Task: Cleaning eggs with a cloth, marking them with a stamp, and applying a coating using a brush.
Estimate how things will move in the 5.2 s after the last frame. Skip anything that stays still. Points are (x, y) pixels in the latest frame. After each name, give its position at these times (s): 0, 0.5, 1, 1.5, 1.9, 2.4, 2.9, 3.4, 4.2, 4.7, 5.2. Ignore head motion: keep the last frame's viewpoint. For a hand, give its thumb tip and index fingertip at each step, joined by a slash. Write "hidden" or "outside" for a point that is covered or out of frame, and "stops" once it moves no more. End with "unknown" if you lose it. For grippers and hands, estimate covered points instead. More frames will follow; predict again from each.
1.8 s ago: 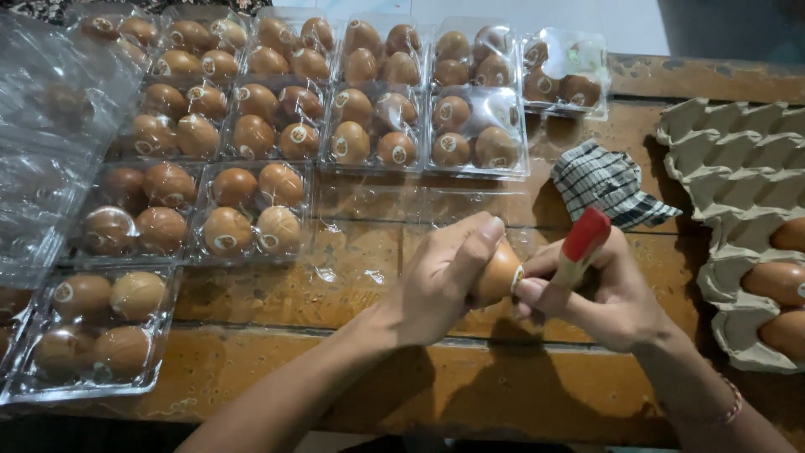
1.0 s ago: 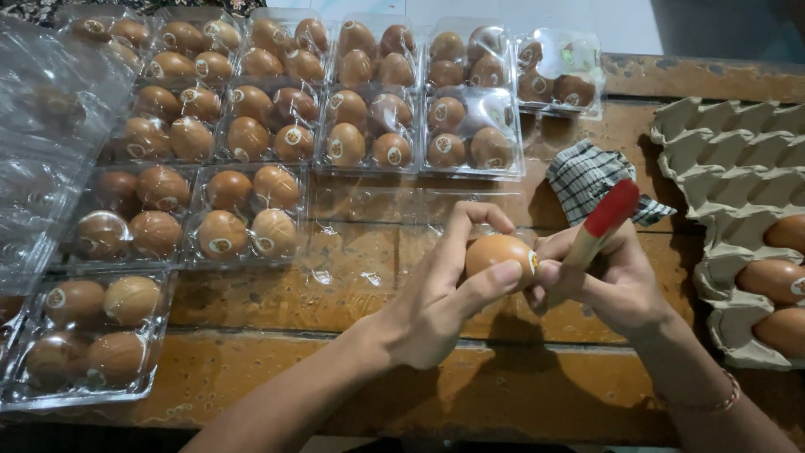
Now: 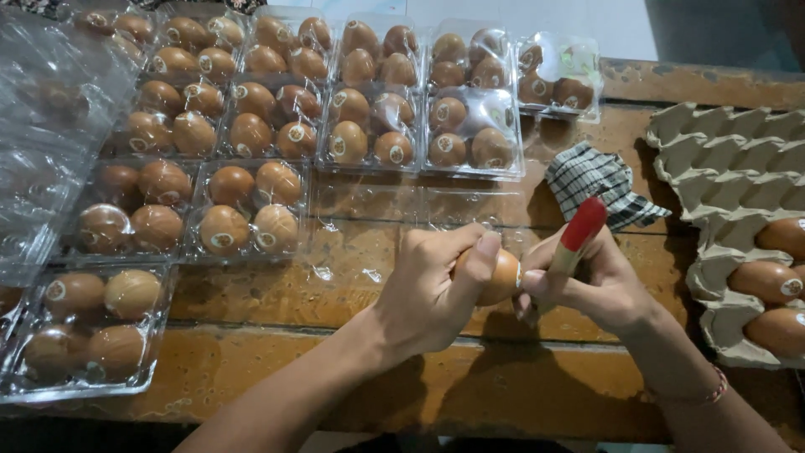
brown egg with round sticker: (492, 276) (487, 277) (490, 276) (485, 278) (485, 282) (487, 282) (488, 280) (505, 245) (477, 206) (485, 212) (485, 205)
wooden brush with red-tipped handle: (561, 266) (551, 262) (551, 260) (555, 256) (558, 268) (556, 264) (558, 260) (683, 209) (661, 286) (647, 273) (654, 293)
left hand: (494, 234)/(477, 285) (493, 233)/(470, 288) (495, 235)/(473, 288) (508, 267)/(507, 266) (508, 257)/(503, 277) (508, 255)/(499, 275) (503, 246)/(495, 271) (497, 230)/(515, 226) (458, 193)/(489, 180) (469, 204)/(507, 188) (459, 195)/(491, 176)
right hand: (525, 283)/(513, 299) (523, 290)/(517, 303) (521, 289)/(517, 301) (519, 287)/(511, 293) (514, 288)/(521, 302) (519, 292)/(514, 304) (516, 281)/(516, 304) (729, 217)/(622, 171) (663, 258)/(593, 283) (628, 253)/(591, 266) (634, 263)/(579, 291)

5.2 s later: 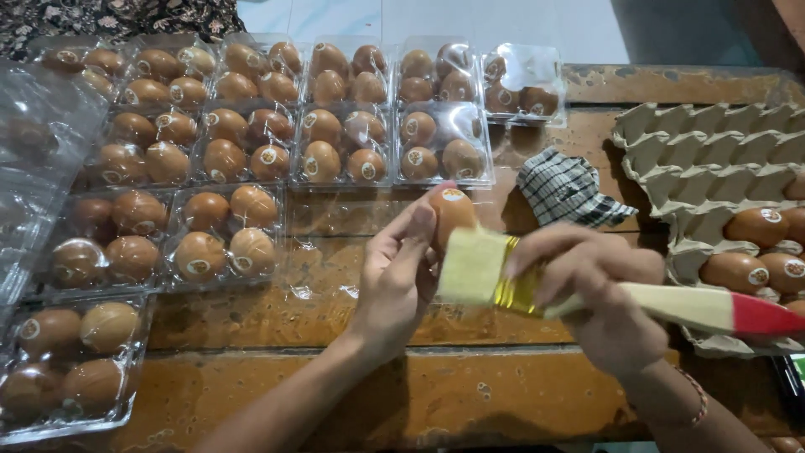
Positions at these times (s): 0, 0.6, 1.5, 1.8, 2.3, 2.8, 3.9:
brown egg with round sticker: (450, 219) (441, 187) (421, 201) (441, 215) (429, 212) (433, 217) (437, 217)
wooden brush with red-tipped handle: (610, 297) (591, 228) (559, 299) (560, 288) (562, 307) (580, 279) (582, 295)
left hand: (422, 212)/(456, 189) (422, 168)/(469, 161) (406, 198)/(436, 183) (426, 216)/(459, 196) (414, 208)/(448, 192) (414, 207)/(452, 191) (414, 215)/(444, 217)
right hand: (588, 269)/(543, 299) (531, 204)/(508, 208) (480, 292)/(505, 256) (470, 319)/(502, 250) (473, 314)/(501, 256) (483, 296)/(515, 243) (502, 290)/(529, 242)

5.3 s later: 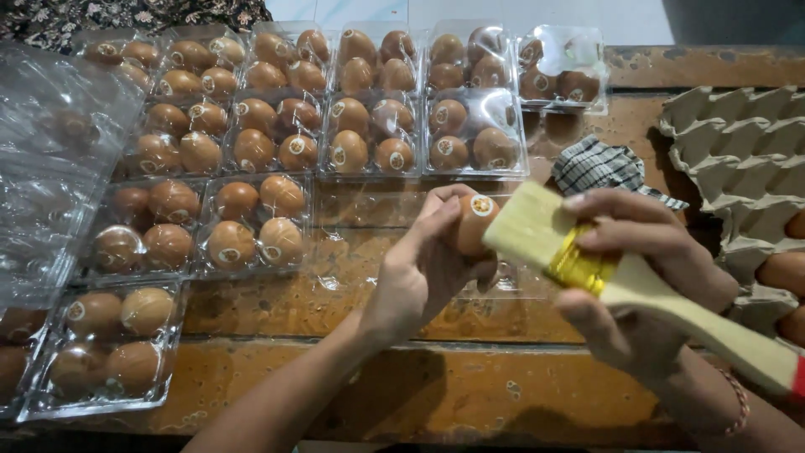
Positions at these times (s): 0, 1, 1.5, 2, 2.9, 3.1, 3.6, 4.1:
brown egg with round sticker: (475, 225) (475, 226) (469, 239) (463, 237) (473, 230) stops
wooden brush with red-tipped handle: (652, 293) (618, 346) (645, 282) (610, 330) (622, 332) (636, 307) (609, 362) (649, 309)
left hand: (452, 210)/(476, 207) (438, 196)/(491, 210) (443, 201)/(487, 221) (431, 194)/(483, 210) (440, 203)/(504, 235) (444, 204)/(506, 237) (434, 200)/(511, 236) (450, 212)/(514, 223)
right hand: (561, 294)/(580, 246) (510, 343)/(526, 289) (548, 271)/(561, 235) (505, 323)/(521, 274) (516, 327)/(526, 285) (537, 280)/(552, 249) (495, 332)/(515, 302) (543, 289)/(558, 256)

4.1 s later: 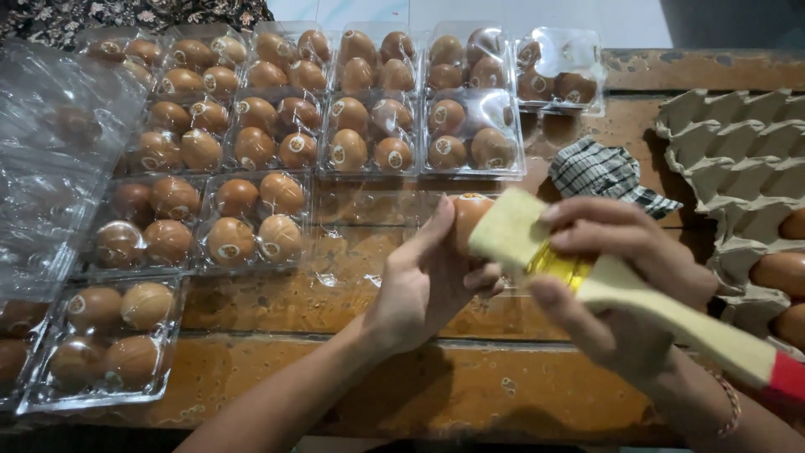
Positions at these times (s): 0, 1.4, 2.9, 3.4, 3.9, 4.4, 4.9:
wooden brush with red-tipped handle: (639, 297) (655, 298) (634, 303) (614, 312) (601, 329) (611, 309) (618, 325)
left hand: (446, 203)/(510, 215) (457, 209)/(493, 193) (429, 193)/(488, 204) (449, 207)/(482, 208) (443, 197)/(483, 199) (448, 203)/(493, 203) (451, 199)/(472, 211)
right hand: (537, 279)/(552, 246) (548, 271)/(564, 237) (539, 290)/(545, 261) (523, 285)/(534, 253) (507, 308)/(512, 282) (523, 285)/(530, 256) (523, 300)/(532, 268)

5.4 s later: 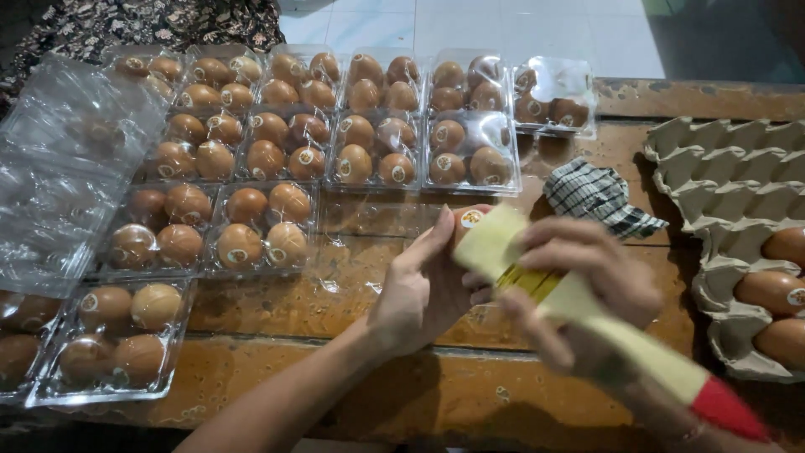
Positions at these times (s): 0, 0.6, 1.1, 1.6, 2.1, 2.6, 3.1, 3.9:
brown egg with round sticker: (472, 233) (465, 234) (466, 230) (467, 237) (471, 233) (454, 240) (456, 285) (468, 241)
wooden brush with red-tipped handle: (601, 325) (624, 295) (599, 312) (573, 364) (631, 276) (619, 288) (608, 294) (638, 264)
left hand: (448, 210)/(501, 216) (452, 213)/(472, 225) (436, 200)/(491, 215) (447, 213)/(486, 229) (458, 212)/(479, 217) (426, 218)/(466, 235) (422, 283)/(458, 258) (440, 226)/(494, 231)
right hand: (514, 289)/(529, 265) (538, 273)/(545, 250) (515, 279)/(526, 260) (471, 330)/(482, 302) (553, 268)/(551, 248) (539, 262)/(546, 244) (520, 285)/(516, 266) (542, 234)/(548, 225)

